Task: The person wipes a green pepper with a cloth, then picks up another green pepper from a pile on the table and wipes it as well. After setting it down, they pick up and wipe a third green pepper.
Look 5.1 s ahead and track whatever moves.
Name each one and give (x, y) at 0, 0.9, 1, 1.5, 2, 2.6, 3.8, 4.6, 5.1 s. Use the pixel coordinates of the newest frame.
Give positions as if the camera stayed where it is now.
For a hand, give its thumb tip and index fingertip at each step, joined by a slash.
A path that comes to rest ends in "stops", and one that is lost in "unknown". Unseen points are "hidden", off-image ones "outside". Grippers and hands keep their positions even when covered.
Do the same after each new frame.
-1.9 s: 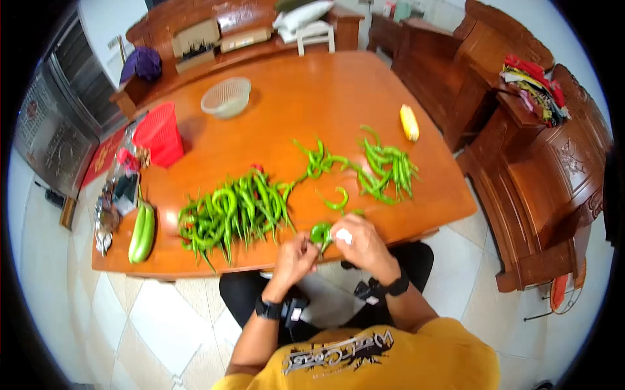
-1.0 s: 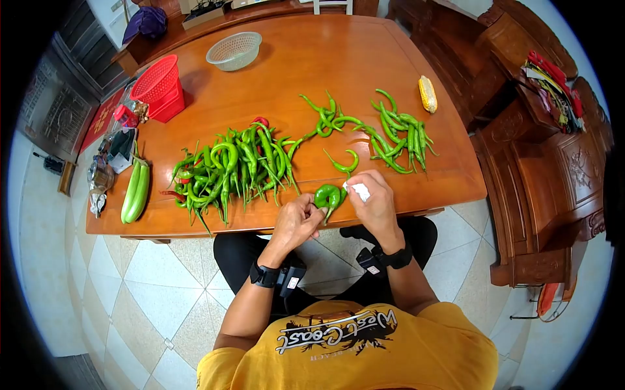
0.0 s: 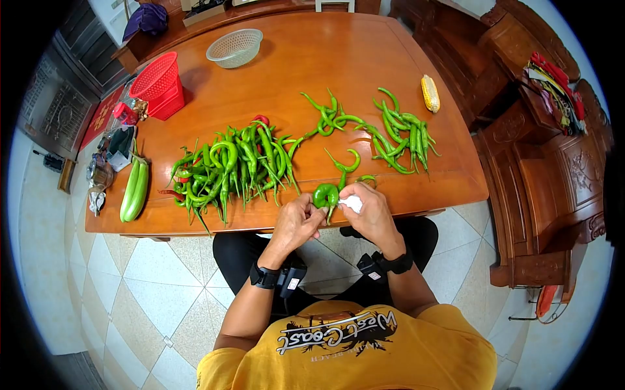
crumpled white cloth: (353, 203) (331, 203) (340, 197) (350, 199) (349, 205) (341, 202) (348, 180) (347, 198) (352, 182)
left hand: (325, 209)/(320, 211) (324, 213)/(321, 210) (326, 212)/(324, 210) (329, 209)/(322, 212) (324, 203)/(320, 196) (327, 218)/(325, 196) (335, 212)/(319, 192) stops
right hand: (343, 206)/(345, 194) (325, 204)/(325, 195) (331, 198)/(330, 188) (343, 200)/(342, 191) (343, 205)/(341, 195) (342, 204)/(336, 195) (344, 183)/(343, 172) (341, 199)/(339, 190) (347, 185)/(345, 174)

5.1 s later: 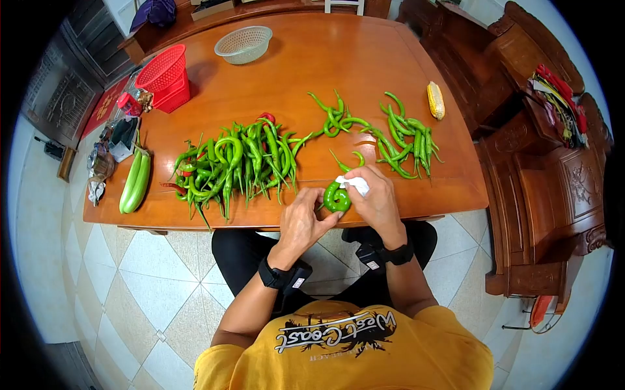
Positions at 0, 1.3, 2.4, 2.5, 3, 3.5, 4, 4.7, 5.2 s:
crumpled white cloth: (356, 184) (351, 209) (349, 202) (347, 204) (349, 198) (349, 198) (352, 190) (358, 212) (341, 216)
left hand: (338, 214)/(323, 195) (336, 214)/(323, 195) (337, 213)/(323, 196) (336, 213)/(322, 196) (338, 213)/(322, 196) (338, 213)/(322, 195) (338, 213)/(322, 196) (336, 212)/(324, 193) (327, 202)/(324, 191)
right hand: (351, 187)/(349, 176) (346, 213)/(343, 203) (343, 204)/(340, 194) (341, 208)/(337, 197) (347, 201)/(343, 193) (351, 199)/(346, 194) (352, 192)/(348, 184) (352, 214)/(353, 205) (336, 219)/(335, 209)

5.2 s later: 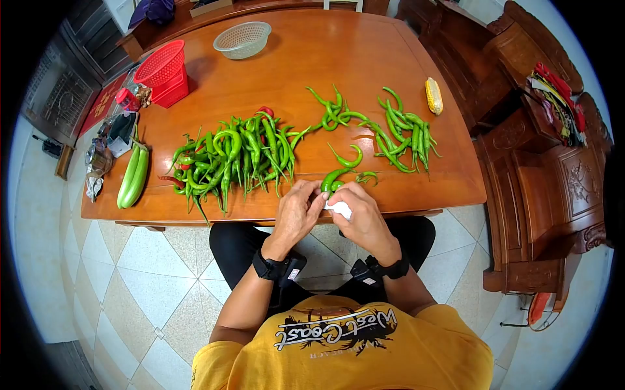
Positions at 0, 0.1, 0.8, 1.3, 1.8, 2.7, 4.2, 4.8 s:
crumpled white cloth: (340, 209) (340, 204) (334, 176) (352, 177) (361, 186) (362, 187) (363, 200) (344, 191)
thick coiled green pepper: (330, 183) (329, 182) (328, 193) (337, 192) (336, 193) (273, 139) (275, 148) (275, 148)
small thin green pepper: (367, 175) (367, 175) hidden hidden hidden hidden (348, 179) (332, 196)
left hand: (326, 195)/(322, 184) (326, 196)/(322, 187) (325, 198)/(323, 189) (327, 198)/(323, 190) (326, 200)/(319, 194) (260, 142)/(250, 142) (336, 184)/(331, 180) (337, 198)/(330, 191)
right hand: (334, 211)/(333, 201) (333, 206)/(334, 196) (332, 176)/(330, 168) (350, 177)/(348, 171) (360, 187)/(357, 178) (360, 188)/(358, 180) (360, 201)/(355, 192) (344, 193)/(339, 184)

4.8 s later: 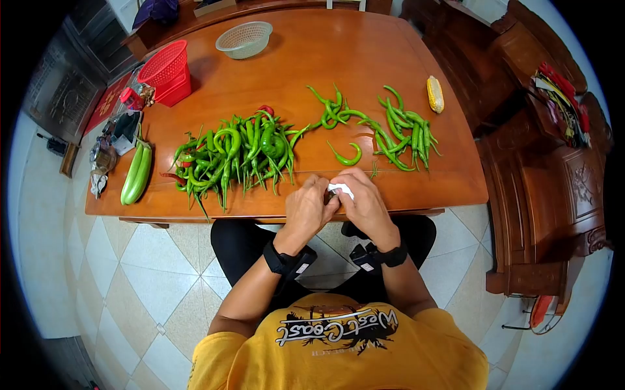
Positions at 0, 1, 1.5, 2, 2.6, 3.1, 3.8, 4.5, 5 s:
crumpled white cloth: (342, 189) (349, 194) (356, 188) (351, 180) (351, 196) (353, 186) (345, 194) (349, 187) (344, 197)
small thin green pepper: (330, 194) (336, 182) (338, 195) (335, 191) (330, 195) (334, 192) (329, 186) (334, 189) (335, 180)
right hand: (341, 190)/(336, 182) (351, 198)/(345, 186) (360, 200)/(357, 181) (354, 189)/(349, 178) (353, 199)/(346, 193) (350, 188)/(350, 176) (341, 196)/(337, 186) (343, 185)/(345, 176) (337, 199)/(336, 189)

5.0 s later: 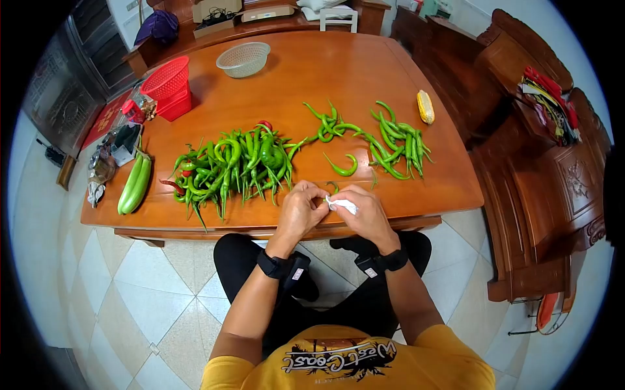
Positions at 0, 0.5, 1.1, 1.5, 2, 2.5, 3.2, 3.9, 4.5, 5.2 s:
crumpled white cloth: (343, 205) (339, 201) (348, 189) (345, 195) (344, 195) (341, 195) (342, 196) (343, 199) (343, 198) (355, 190)
small thin green pepper: (333, 189) (325, 198) (332, 198) (330, 199) (329, 199) (327, 201) (327, 200) (327, 201) (326, 201) (329, 195)
right hand: (336, 206)/(334, 197) (333, 202)/(331, 192) (342, 189)/(341, 181) (341, 198)/(337, 188) (339, 196)/(336, 187) (335, 196)/(333, 189) (334, 196)/(334, 189) (335, 201)/(334, 192) (335, 198)/(336, 191) (346, 189)/(349, 180)

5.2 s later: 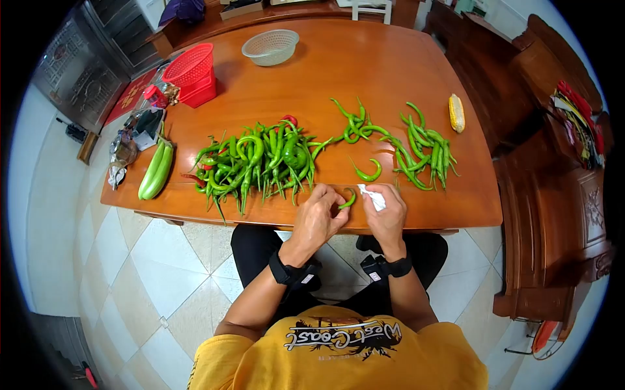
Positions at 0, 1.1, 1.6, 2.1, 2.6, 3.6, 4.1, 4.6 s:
crumpled white cloth: (375, 199) (388, 197) (369, 206) (362, 194) (380, 198) (371, 210) (356, 199) (364, 196)
slender curved green pepper: (371, 177) (368, 171) (356, 189) (355, 212) (365, 201) (359, 191) (339, 195) (340, 187)
left hand: (345, 209)/(341, 202) (358, 184)/(357, 172) (349, 214)/(347, 206) (348, 217)/(348, 210) (350, 215)/(349, 208) (353, 208)/(346, 203) (340, 199)/(341, 205) (338, 197)/(339, 205)
right hand: (367, 196)/(370, 189) (378, 193)/(383, 187) (362, 205)/(363, 197) (357, 193)/(357, 186) (374, 196)/(375, 190) (361, 208)/(365, 200) (346, 198)/(348, 189) (357, 194)/(358, 185)

